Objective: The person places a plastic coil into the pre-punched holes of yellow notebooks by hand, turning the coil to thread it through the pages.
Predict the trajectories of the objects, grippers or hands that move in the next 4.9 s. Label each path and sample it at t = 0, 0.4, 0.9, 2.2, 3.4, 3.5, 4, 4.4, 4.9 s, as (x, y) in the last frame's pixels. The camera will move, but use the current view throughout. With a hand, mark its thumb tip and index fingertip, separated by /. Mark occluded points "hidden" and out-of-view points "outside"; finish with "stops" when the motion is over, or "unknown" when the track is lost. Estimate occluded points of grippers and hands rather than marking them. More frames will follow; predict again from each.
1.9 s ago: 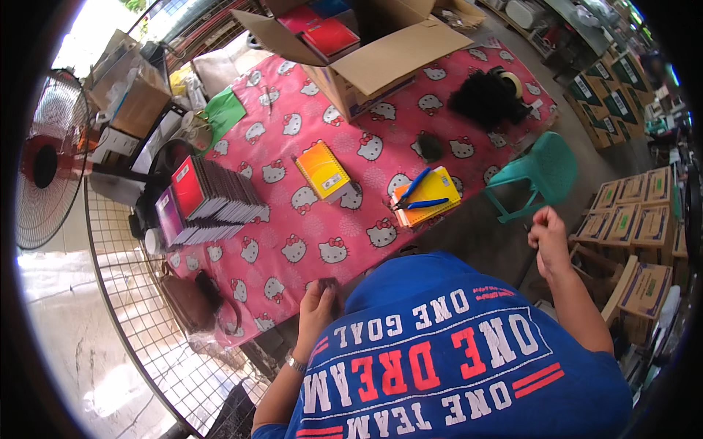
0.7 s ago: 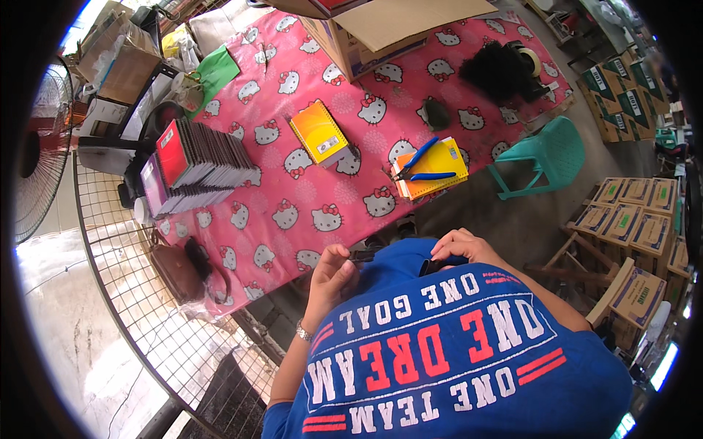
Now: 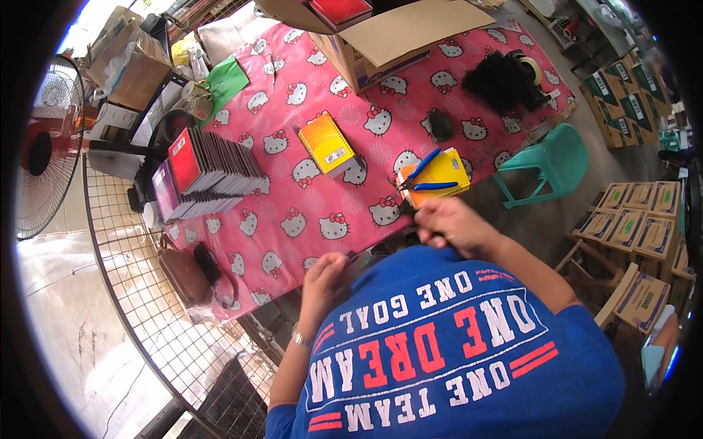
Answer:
teal plastic stool: (549, 162) (549, 162) (549, 162) (549, 162) (549, 162) (549, 162) (554, 159) (557, 160) (505, 210)
left hand: (338, 261)/(343, 261) (362, 269)/(356, 261) (364, 277)/(355, 269) (380, 286)/(379, 271) unknown
right hand: (416, 215)/(416, 221) (383, 261)/(397, 268) (381, 261)/(398, 266) (461, 259)/(456, 250) (536, 183)/(531, 186) (544, 184)/(538, 189) (556, 181)/(541, 186) (560, 189)/(544, 189) (503, 246)/(482, 242)

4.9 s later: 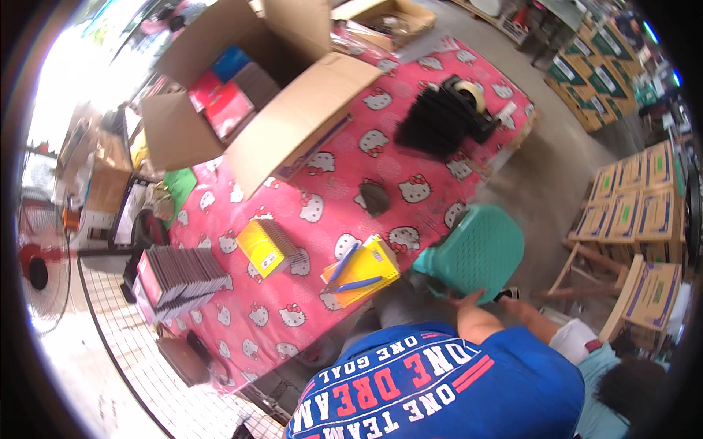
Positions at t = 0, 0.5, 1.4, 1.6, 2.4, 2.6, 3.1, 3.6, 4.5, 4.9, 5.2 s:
teal plastic stool: (476, 254) (433, 278) (433, 278) (433, 278) hidden hidden hidden hidden hidden hidden hidden
right hand: (485, 285)/(463, 285) (440, 209)/(448, 187) (434, 216)/(444, 194) (432, 216)/(442, 194) (429, 220)/(443, 205) (427, 220)/(437, 207) (411, 167)/(406, 160) (407, 152)/(400, 147) (380, 224)/(383, 232) (370, 219)/(374, 226) (346, 254)/(330, 248)

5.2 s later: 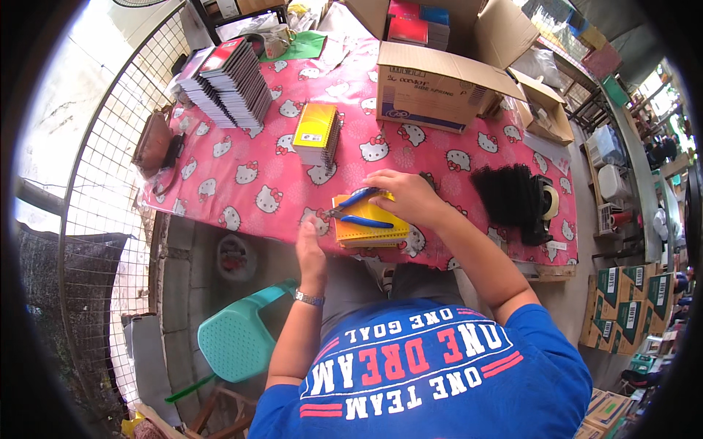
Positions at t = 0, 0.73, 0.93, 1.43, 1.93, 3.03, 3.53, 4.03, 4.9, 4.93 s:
blue-handled pliers: (356, 210) (451, 245) (455, 246) (456, 238) hidden hidden hidden hidden (460, 235) (460, 235)
stack of yellow spiral notebooks: (316, 134) (315, 136) (322, 136) (335, 122) stops
black plastic coil: hidden hidden hidden hidden (450, 215) (441, 212) (438, 214) (439, 221) (453, 239) (452, 240)
left hand: (309, 226)/(317, 217) (275, 148)/(300, 153) (282, 146)/(308, 149) (316, 159)/(320, 149) (381, 250)/(391, 230) (396, 217)/(395, 206) (404, 220)/(400, 209) (402, 222)/(400, 212) (405, 233)/(405, 218) (404, 235)/(402, 219)
right hand: (378, 190)/(372, 174) (465, 241)/(467, 233) (466, 241)/(468, 234) (465, 226)/(468, 214) (432, 217)/(428, 200) (431, 212)/(420, 197) (431, 212)/(423, 199) (426, 224)/(418, 213) (420, 204)/(422, 186) (420, 203)/(421, 186)

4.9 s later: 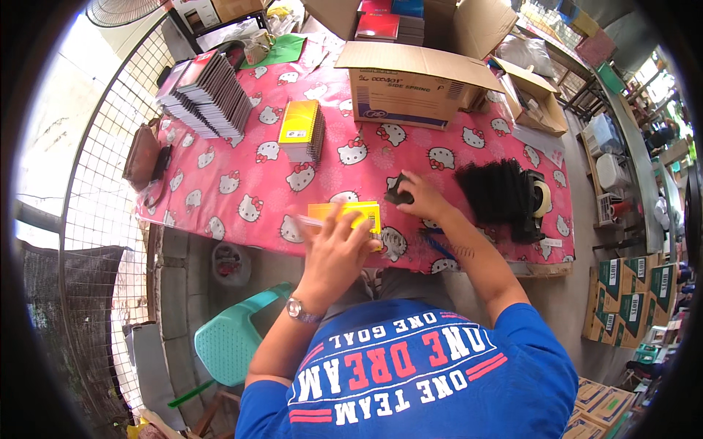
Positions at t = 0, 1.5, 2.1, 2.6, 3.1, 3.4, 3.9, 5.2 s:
blue-handled pliers: (436, 240) (436, 240) (436, 240) (433, 244) (340, 249) (341, 250) (348, 266) (427, 239)
dark rubber pad: (398, 191) (368, 211) (391, 172) (409, 189) stops
yellow notebook: (338, 228) (346, 232) (352, 225) (348, 211) (348, 210) (353, 210) (342, 207) (279, 218)
black plastic coil: (423, 246) (358, 231) (361, 220) (351, 203) (351, 205) (356, 204) (342, 201) (293, 220)
left hand: (372, 243)/(368, 227) (340, 236)/(331, 223) (330, 230)/(323, 218) (328, 227)/(321, 215) (327, 229)/(321, 219) (325, 236)/(323, 221) (314, 235)/(315, 219) (347, 232)/(352, 216)
right hand: (398, 205)/(398, 187) (384, 230)/(356, 209) (390, 191)/(389, 165) (434, 253)/(437, 232) (353, 264)/(349, 231) (348, 262)/(342, 231) (341, 267)/(331, 253) (469, 188)/(470, 177)

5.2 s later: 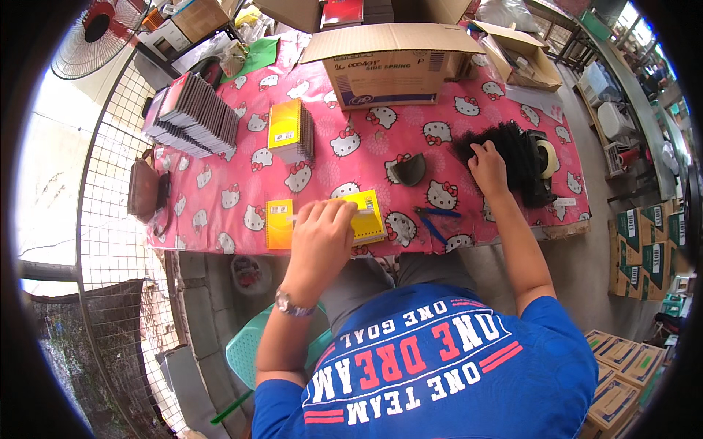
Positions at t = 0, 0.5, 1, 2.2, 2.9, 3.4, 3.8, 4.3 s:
blue-handled pliers: (433, 221) (433, 221) (433, 221) (433, 221) (433, 221) (433, 221) (427, 218) (354, 240)
dark rubber pad: (410, 170) (410, 170) (410, 170) (389, 193) (386, 207) (365, 176) (416, 166) (416, 166)
yellow notebook: (327, 215) (333, 215) (332, 212) (347, 218) (345, 219) (352, 216) (353, 202) (358, 197)
black plastic coil: (472, 149) (420, 195) (402, 209) (378, 222) (359, 219) (356, 213) (353, 193) (355, 190)
left hand: (351, 225)/(353, 208) (375, 208)/(354, 208) (378, 213)/(358, 209) (368, 229)/(353, 213) (358, 227)/(343, 207) (336, 219)/(325, 208) (326, 214)/(323, 202) (330, 220)/(327, 207)
right hand: (474, 158)/(473, 147) (415, 199)/(399, 186) (402, 214)/(384, 204) (403, 216)/(375, 197) (395, 220)/(361, 206) (372, 193)/(357, 176) (420, 224)/(428, 191) (365, 255)/(355, 221)

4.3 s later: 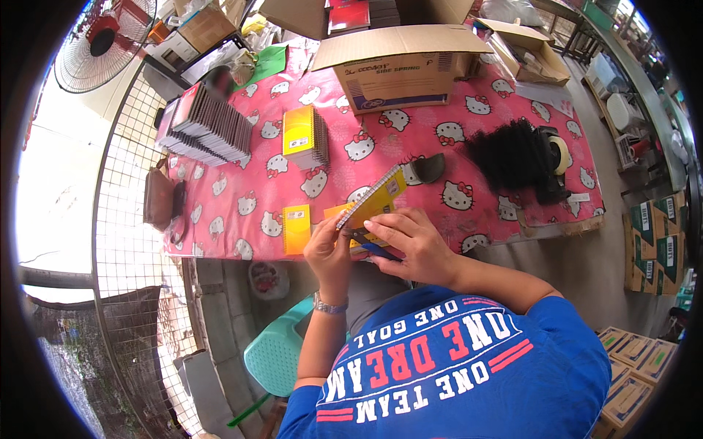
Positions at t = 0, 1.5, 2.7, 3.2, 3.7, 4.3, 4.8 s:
blue-handled pliers: (371, 244) (448, 227) stops
dark rubber pad: (429, 168) (429, 168) (429, 168) (416, 170) (405, 200) (396, 203) (383, 179)
yellow notebook: (373, 201) (305, 225) stops
black plastic coil: (370, 194) (321, 221) stops
black plastic coil: hidden (478, 146) (419, 217) (429, 222) (404, 225) (388, 225) (382, 216)
left hand: (347, 225)/(344, 212) (380, 247)/(386, 232) (384, 225)/(385, 209) (375, 229)/(369, 214) (384, 232)/(372, 215) (380, 230)/(365, 212) (356, 223)/(347, 210)
right hand: (382, 258)/(372, 225) (476, 156)/(475, 144) (414, 222)/(403, 201) (415, 174)/(418, 156) (417, 223)/(390, 202) (414, 221)/(380, 200) (393, 197)/(373, 180)

